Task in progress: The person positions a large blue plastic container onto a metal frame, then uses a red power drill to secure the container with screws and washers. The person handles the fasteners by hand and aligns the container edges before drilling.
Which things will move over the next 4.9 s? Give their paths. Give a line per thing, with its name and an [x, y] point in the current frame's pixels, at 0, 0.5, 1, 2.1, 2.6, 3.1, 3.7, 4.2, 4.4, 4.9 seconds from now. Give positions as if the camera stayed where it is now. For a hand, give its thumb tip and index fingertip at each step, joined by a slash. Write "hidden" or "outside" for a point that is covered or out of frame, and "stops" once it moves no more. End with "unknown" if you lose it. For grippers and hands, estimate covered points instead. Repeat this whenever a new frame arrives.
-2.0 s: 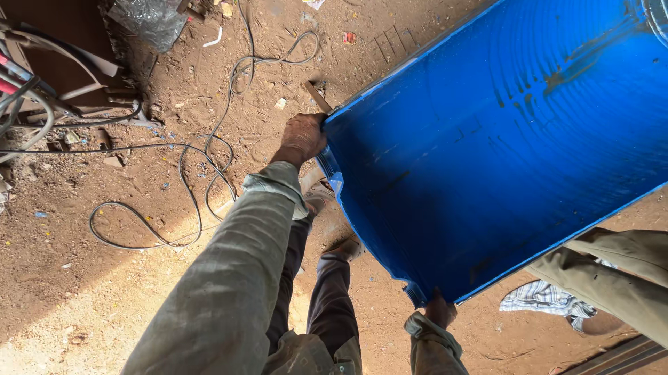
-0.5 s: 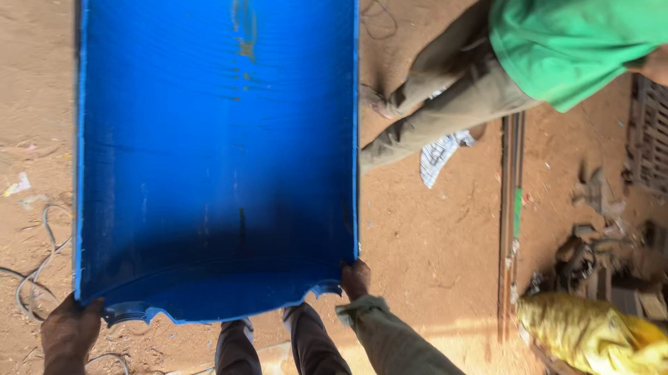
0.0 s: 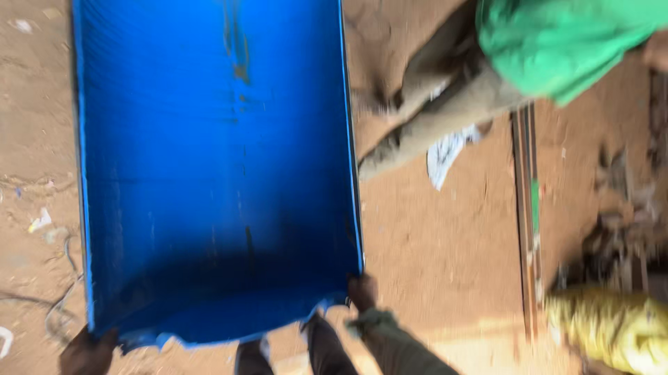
blue plastic half-barrel: [219, 141] [220, 144] [230, 148] [234, 112] [218, 103] [209, 88] [207, 85] [212, 91] [211, 89] [204, 85]
left hand: [134, 305]/[114, 292] [132, 310]/[108, 302] [95, 202]/[39, 200] [98, 110]/[84, 134] [96, 112]/[75, 140] [92, 108]/[71, 128] [91, 106]/[65, 126] [95, 98]/[69, 121] [95, 101]/[72, 129] [84, 129]/[64, 148]
right hand: [343, 262]/[349, 266] [344, 263]/[351, 266] [356, 186]/[384, 169] [340, 108]/[349, 115] [339, 113]/[348, 119] [339, 121]/[345, 131] [337, 115]/[343, 126] [324, 40]/[361, 52] [325, 28]/[348, 47] [332, 54]/[342, 72]

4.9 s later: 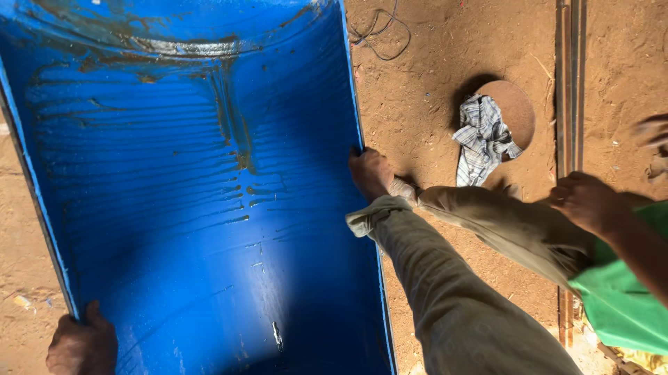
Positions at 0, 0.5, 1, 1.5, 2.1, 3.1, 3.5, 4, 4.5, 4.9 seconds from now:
blue plastic half-barrel: [209, 214] [211, 216] [227, 250] [236, 282] [247, 267] [268, 251] [252, 300] [246, 304] [279, 264] [249, 277]
left hand: [94, 294]/[79, 322] [98, 294]/[82, 325] [95, 281]/[78, 310] [182, 365]/[128, 374] outside outside outside outside outside outside
right hand: [349, 142]/[361, 153] [352, 144]/[363, 155] [333, 144]/[370, 140] [417, 337]/[440, 312] [366, 301]/[385, 283] [400, 311]/[413, 301] outside/[431, 368] [376, 363]/[387, 350] [387, 344]/[391, 330] [382, 359]/[385, 353]

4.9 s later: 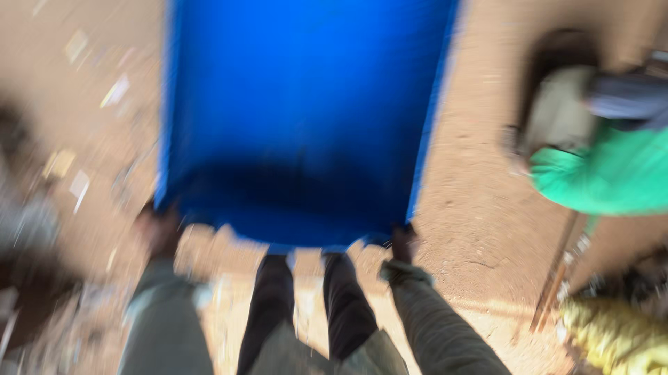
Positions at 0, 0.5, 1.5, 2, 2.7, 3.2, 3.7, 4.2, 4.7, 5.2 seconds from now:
blue plastic half-barrel: [303, 78] [295, 53] [302, 47] [312, 43] [296, 40] [296, 40] [296, 40] outside outside outside
left hand: [182, 188]/[171, 181] [177, 186]/[165, 184] [178, 187]/[162, 180] [175, 192]/[125, 181] [402, 259]/[379, 247] [444, 228]/[417, 220] [453, 92]/[406, 87] [450, 1]/[426, 4] [423, 42]/[423, 44] [420, 59]/[420, 58]
right hand: [393, 211]/[395, 211] [390, 211]/[399, 207] [387, 212]/[393, 210] [382, 204]/[399, 202] [549, 257]/[556, 254] [566, 234]/[565, 230] [613, 105]/[615, 102] outside outside outside

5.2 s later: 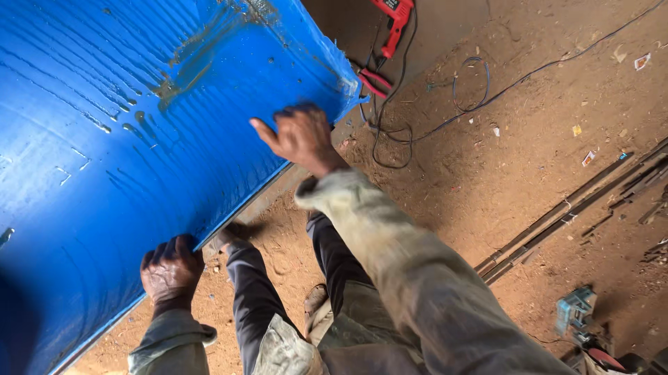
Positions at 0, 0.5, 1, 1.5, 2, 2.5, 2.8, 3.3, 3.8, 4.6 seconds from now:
blue plastic half-barrel: [99, 130] [57, 117] [44, 131] [68, 124] [83, 106] [84, 97] [40, 141] [14, 137] [47, 147] outside
left hand: [192, 243]/[191, 243] [196, 239]/[190, 237] [197, 231]/[192, 219] [189, 223]/[186, 217] [193, 210]/[187, 212] [164, 251]/[126, 232] [59, 304]/[72, 300] [82, 291]/[103, 297] [99, 291]/[112, 295] [82, 307]/[83, 319]
right hand: [243, 120]/[273, 128] [258, 115]/[283, 121] [249, 121]/[273, 122] [259, 181]/[247, 153] [265, 161]/[254, 141] [260, 172]/[251, 140] [217, 220]/[188, 187] [182, 241]/[172, 211] [195, 238]/[184, 214] [192, 234]/[164, 209]

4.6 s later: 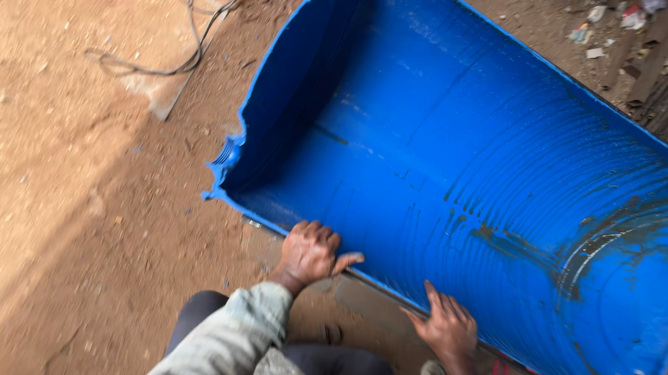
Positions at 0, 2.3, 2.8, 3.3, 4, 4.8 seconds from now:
blue plastic half-barrel: [459, 172] [523, 272] [460, 259] [449, 220] [445, 211] [434, 219]
right hand: [406, 308]/[429, 282] [487, 323]/[522, 333] [507, 314]/[535, 327] [521, 312]/[548, 328] [521, 317]/[551, 326] [520, 317]/[547, 329]

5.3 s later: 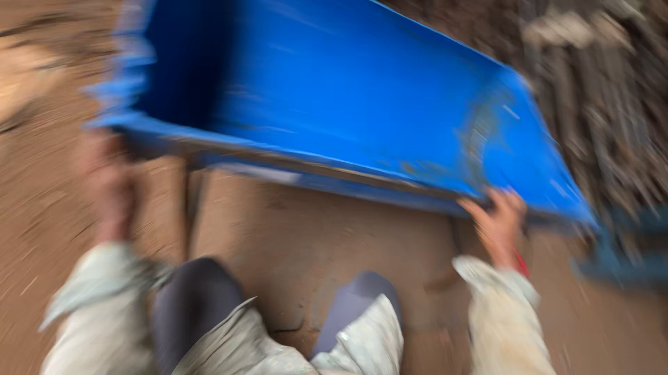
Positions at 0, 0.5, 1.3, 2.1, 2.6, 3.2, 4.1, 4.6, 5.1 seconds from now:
blue plastic half-barrel: [339, 109] [389, 123] [418, 130] [456, 137] [459, 140] [425, 145] [471, 159] [483, 186] [490, 176]
right hand: [459, 202]/[483, 191] [453, 210]/[475, 201] [452, 203]/[473, 188] [569, 180]/[574, 174] [534, 184]/[540, 174] [524, 177]/[530, 165] [525, 221]/[543, 200] [528, 287]/[528, 294] [510, 267]/[500, 269]

